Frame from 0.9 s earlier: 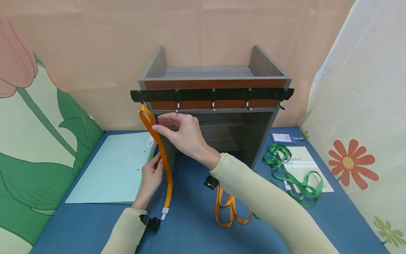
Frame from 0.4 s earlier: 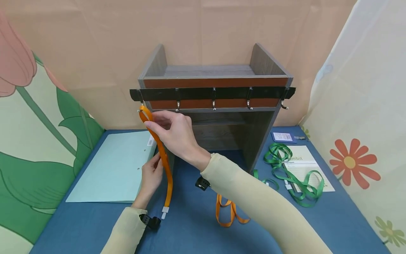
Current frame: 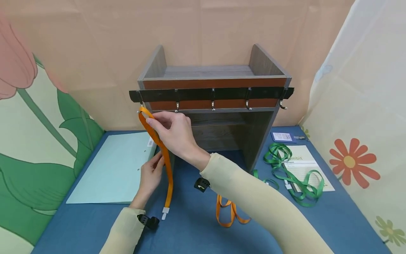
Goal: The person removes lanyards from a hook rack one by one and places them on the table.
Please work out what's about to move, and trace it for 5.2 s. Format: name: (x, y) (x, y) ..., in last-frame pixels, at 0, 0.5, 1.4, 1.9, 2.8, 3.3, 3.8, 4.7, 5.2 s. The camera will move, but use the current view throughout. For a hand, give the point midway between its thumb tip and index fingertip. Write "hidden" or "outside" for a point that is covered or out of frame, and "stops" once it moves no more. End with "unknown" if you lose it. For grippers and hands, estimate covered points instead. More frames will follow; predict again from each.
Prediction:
orange lanyard with white clip: (166, 155) (167, 155) (190, 148) (180, 149) (196, 186) (195, 203) (193, 207) (191, 212) (190, 214)
right hand: (146, 120) (151, 118) (169, 102) (182, 99) (189, 146) (189, 167) (183, 184) (185, 204) (184, 209)

